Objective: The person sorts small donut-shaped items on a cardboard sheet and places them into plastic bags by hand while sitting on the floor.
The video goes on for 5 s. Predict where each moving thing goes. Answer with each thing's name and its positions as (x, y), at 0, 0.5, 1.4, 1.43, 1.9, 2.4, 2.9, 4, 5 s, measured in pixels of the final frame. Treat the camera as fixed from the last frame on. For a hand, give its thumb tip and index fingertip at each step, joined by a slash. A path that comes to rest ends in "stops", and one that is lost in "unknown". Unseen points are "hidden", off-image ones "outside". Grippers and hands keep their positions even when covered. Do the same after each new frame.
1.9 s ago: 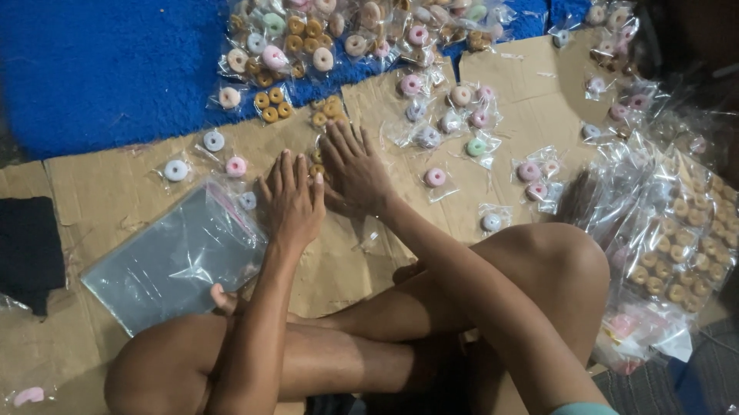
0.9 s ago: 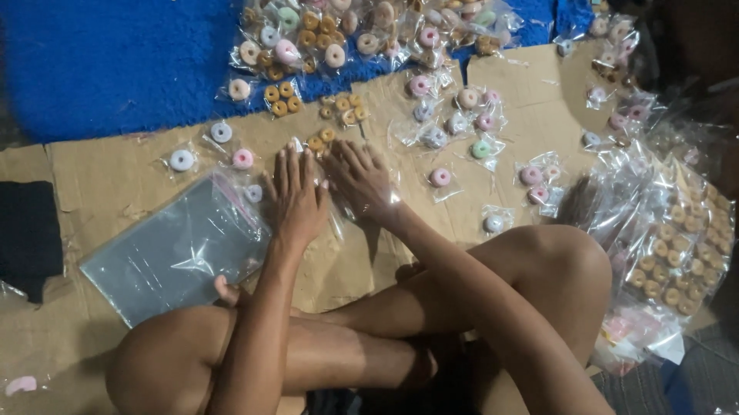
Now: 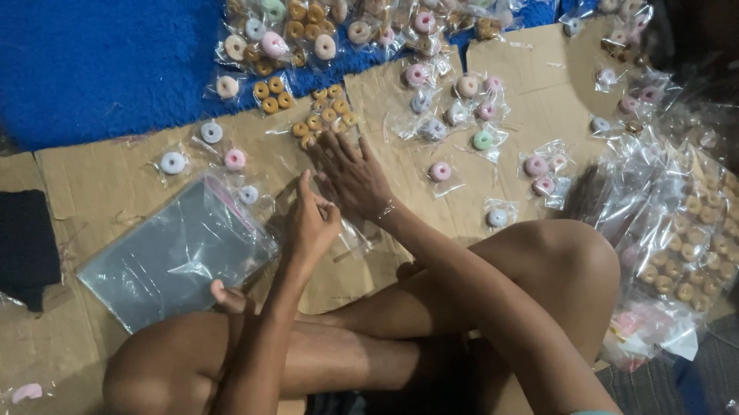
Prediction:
large clear plastic bag: (337, 164) (336, 164) (346, 165) (346, 165) (351, 177) (352, 189) (358, 190) (356, 197) (343, 182)
packet of four brown donuts: (308, 131) (314, 147) stops
packet of four brown donuts: (273, 95) (273, 95) (273, 95) (273, 95) (273, 93) (327, 94) hidden (384, 195) (357, 152)
left hand: (330, 209)/(307, 173) (298, 167)/(264, 131) (296, 160)/(292, 158) (295, 161)/(293, 160) (303, 173)/(305, 174) (308, 177)/(287, 174) (388, 258)/(367, 228) (383, 230)/(379, 232) (353, 201)/(351, 200)
right hand: (317, 179)/(310, 146) (317, 173)/(329, 128) (398, 231)/(411, 206) (398, 214)/(407, 192) (293, 113)/(278, 90) (330, 97)/(326, 73) (433, 209)/(426, 188) (395, 222)/(400, 179) (373, 203)/(353, 166)

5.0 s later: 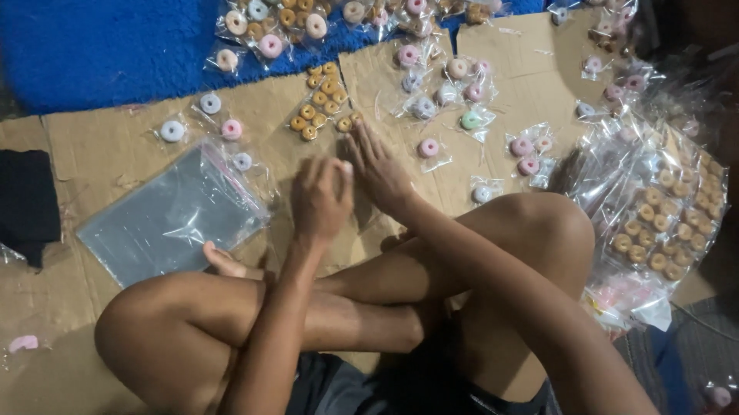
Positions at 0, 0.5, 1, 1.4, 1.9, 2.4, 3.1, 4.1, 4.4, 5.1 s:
large clear plastic bag: (335, 152) (332, 149) (337, 146) (343, 152) (344, 151) (344, 154) (342, 153) (335, 150) (331, 149) (338, 134)
packet of four brown donuts: (322, 77) (322, 77) (322, 77) (322, 77) (331, 67) (416, 129) (371, 194) (351, 204) (342, 187) (323, 148)
left hand: (344, 166)/(341, 166) (327, 181)/(300, 152) (321, 182)/(296, 151) (321, 187)/(300, 154) (322, 184)/(297, 151) (384, 224)/(364, 197) (363, 189)/(362, 196) (359, 197)/(356, 194) (361, 195)/(359, 195) (322, 185)/(314, 170)
right hand: (365, 178)/(346, 139) (361, 176)/(351, 137) (363, 213)/(354, 170) (347, 106)/(354, 105) (338, 77)/(353, 70) (428, 126)/(422, 118) (380, 214)/(388, 215) (371, 228)/(355, 198) (352, 218)/(341, 192) (324, 180)/(326, 138)

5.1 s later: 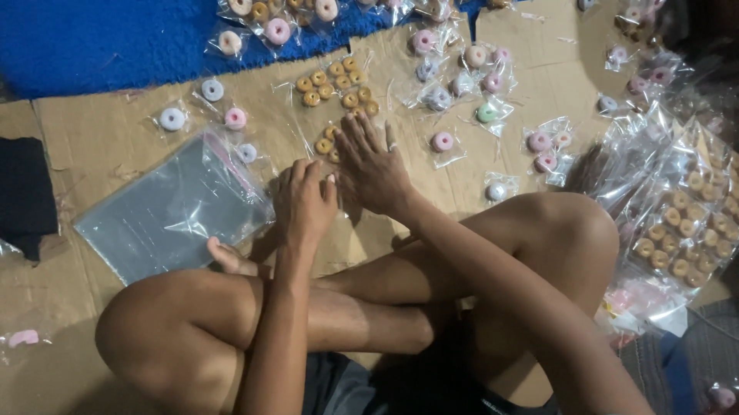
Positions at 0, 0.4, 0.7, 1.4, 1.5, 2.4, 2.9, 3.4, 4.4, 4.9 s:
large clear plastic bag: (346, 127) (345, 128) (347, 128) (345, 128) (345, 128) (352, 126) (356, 120) (349, 130) (347, 139) (345, 143)
packet of four brown donuts: (330, 142) (333, 140) (330, 126) (328, 114) (328, 114) (331, 122) stops
packet of four brown donuts: hidden hidden hidden hidden hidden hidden outside (451, 78) (399, 178) (364, 192)
left hand: (329, 181)/(321, 165) (321, 177)/(302, 163) (321, 185)/(317, 177) (321, 186)/(321, 179) (322, 186)/(322, 178) (326, 176)/(297, 149) (336, 155)/(320, 142) (375, 189)/(359, 170) (363, 181)/(362, 183) (363, 175)/(363, 174)
right hand: (331, 176)/(334, 132) (353, 198)/(334, 161) (338, 187)/(323, 154) (331, 173)/(329, 131) (332, 171)/(328, 131) (397, 136)/(384, 148) outside (448, 99)/(452, 80) (399, 187)/(392, 184) (375, 208)/(371, 202)

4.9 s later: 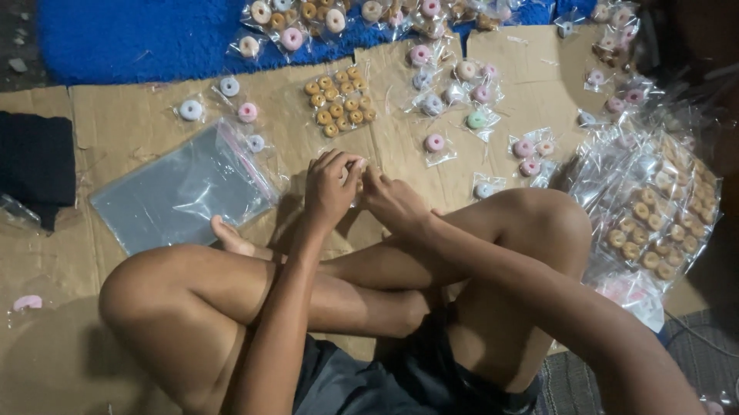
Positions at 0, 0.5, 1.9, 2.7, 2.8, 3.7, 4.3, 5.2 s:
packet of four brown donuts: (361, 184) hidden (374, 133) stops
packet of four brown donuts: hidden hidden hidden hidden hidden (429, 137) (465, 121) (376, 205)
left hand: (362, 161)/(362, 161) (365, 161)/(365, 162) (327, 171)/(315, 154) (327, 176)/(299, 160) (330, 179)/(305, 159) (366, 189)/(358, 175) (359, 179)/(357, 176) (359, 179)/(358, 181)
right hand: (372, 197)/(368, 191) (372, 208)/(358, 176) (364, 199)/(364, 154) (351, 54)/(343, 46) (341, 9)/outside (441, 135)/(439, 106) (463, 124)/(464, 100) (377, 202)/(380, 193)

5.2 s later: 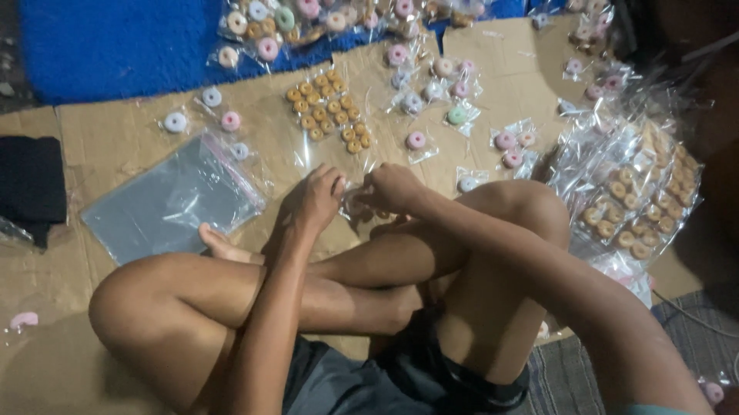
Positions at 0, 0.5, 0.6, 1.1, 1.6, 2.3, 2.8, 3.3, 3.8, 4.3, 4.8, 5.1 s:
packet of four brown donuts: (363, 205) (364, 199) (365, 198) (367, 192) (347, 171) (323, 149) stops
wrapped beige donut: (358, 194) (368, 157) (370, 149) (380, 110) stops
left hand: (344, 180)/(343, 182) (345, 182)/(345, 186) (345, 183)/(346, 186) (339, 177)/(342, 176) (342, 172)/(343, 170) (343, 175)/(344, 173) (327, 163)/(326, 163) (324, 177)/(314, 162) (322, 173)/(303, 156) (313, 179)/(297, 157) (363, 196)/(361, 166) (366, 191)/(363, 166)
right hand: (363, 202)/(366, 192) (382, 197)/(387, 189) (395, 176)/(405, 167) (364, 187)/(357, 179) (370, 185)/(365, 182) (338, 191)/(332, 169) (347, 196)/(339, 156) (353, 200)/(328, 163) (352, 200)/(329, 152) (344, 246)/(345, 215) (438, 31)/(435, 21) (416, 29)/(420, 14)

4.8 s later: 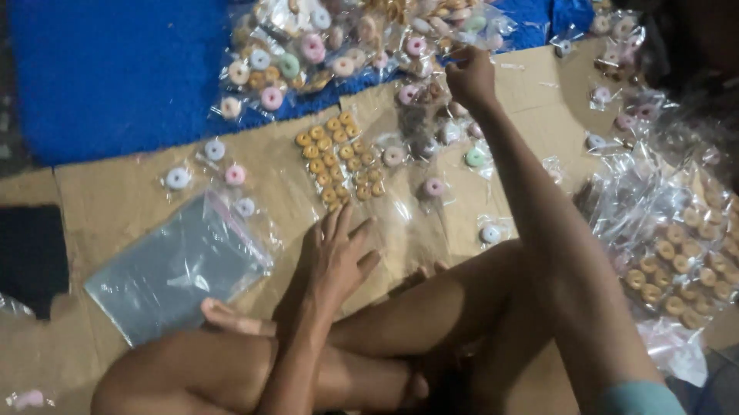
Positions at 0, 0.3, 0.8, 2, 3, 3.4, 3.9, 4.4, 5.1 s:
packet of four brown donuts: hidden (434, 70) (407, 81) (554, 110) (555, 112) (444, 179) (377, 243) (369, 228) (372, 217)
left hand: (376, 251)/(372, 219) (379, 247)/(374, 219) (381, 253)/(371, 221) (375, 255)/(367, 223) (367, 253)/(363, 225) (346, 238)/(352, 230) (353, 231)/(356, 227) stops
right hand: (451, 67)/(447, 55) (427, 63)/(430, 46) (404, 74)/(418, 51) (560, 110)/(568, 111) (576, 97)/(564, 105) (442, 163)/(454, 166) (371, 242)/(379, 234) (368, 243)/(378, 232) (392, 283)/(366, 236)

